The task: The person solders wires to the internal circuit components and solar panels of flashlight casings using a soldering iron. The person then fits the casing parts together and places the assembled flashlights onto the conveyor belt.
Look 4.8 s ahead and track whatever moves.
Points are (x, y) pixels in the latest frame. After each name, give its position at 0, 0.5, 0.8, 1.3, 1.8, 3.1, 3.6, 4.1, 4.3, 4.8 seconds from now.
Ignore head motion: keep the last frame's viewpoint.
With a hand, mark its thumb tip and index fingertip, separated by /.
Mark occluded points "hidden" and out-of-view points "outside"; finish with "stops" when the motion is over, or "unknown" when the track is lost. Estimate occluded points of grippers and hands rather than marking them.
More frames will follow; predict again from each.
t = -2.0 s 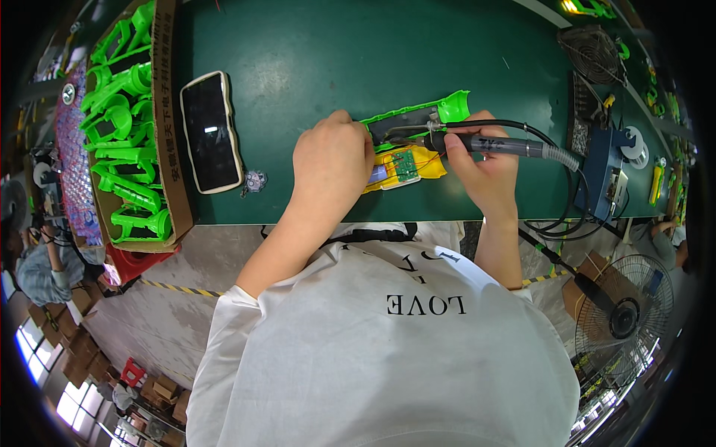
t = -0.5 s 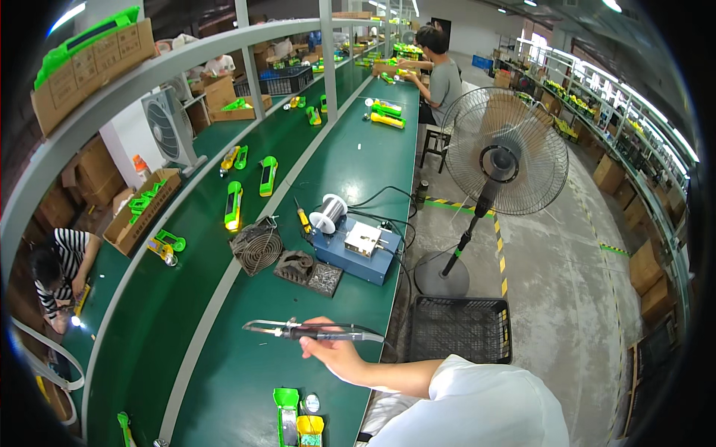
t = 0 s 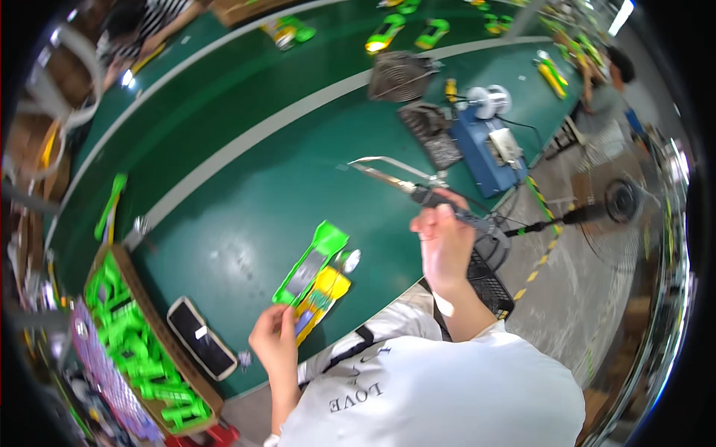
soldering iron with solder feed tube: (431, 199) (418, 202) (411, 208) (360, 254) (344, 259) (338, 263) (338, 263) (342, 259) (344, 259) (369, 234)
right hand: (441, 206)/(437, 190) (434, 207)/(421, 193) (423, 208)/(411, 199) (355, 256)/(358, 241) (332, 266)/(335, 255) (326, 271)/(330, 260) (326, 270)/(329, 260) (331, 264)/(334, 255) (333, 263)/(337, 253) (352, 235)/(358, 230)

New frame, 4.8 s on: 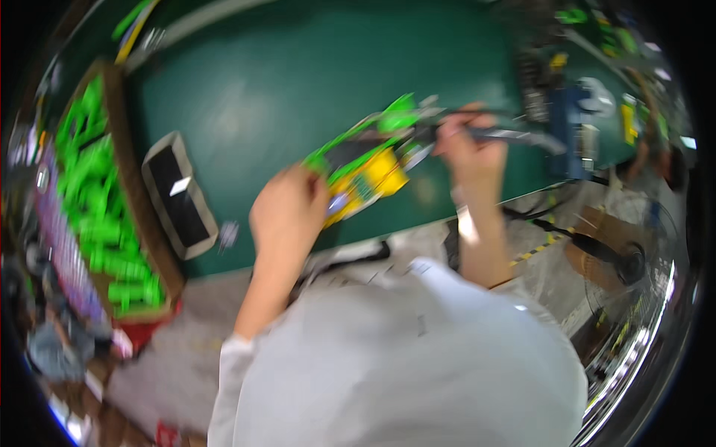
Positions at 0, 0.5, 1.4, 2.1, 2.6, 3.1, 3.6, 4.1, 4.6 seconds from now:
soldering iron with solder feed tube: (459, 134) (434, 114) (434, 122) (423, 117) (423, 118) (431, 116) (424, 118) (465, 129) (460, 151)
green flashlight casing with solar panel: (360, 141) (360, 141) (360, 141) (360, 141) (360, 141) (360, 141) (355, 147) stops
right hand: (438, 125)/(447, 123) (418, 108)/(423, 105) (428, 117)/(430, 114) (411, 112)/(412, 106) (414, 112)/(417, 108) (427, 112)/(427, 108) (419, 112)/(419, 108) (455, 127)/(465, 117) (450, 148)/(455, 145)

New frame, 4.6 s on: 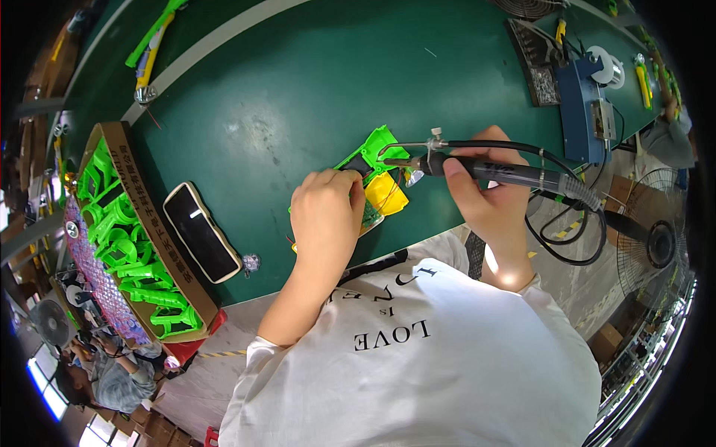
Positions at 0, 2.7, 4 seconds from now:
soldering iron with solder feed tube: (461, 167) (444, 159) (518, 160)
left hand: (353, 185)/(351, 181) (353, 183)/(352, 182) (336, 196)/(331, 179)
right hand: (450, 165)/(456, 160) (420, 160)/(435, 151) (514, 150)/(516, 150)

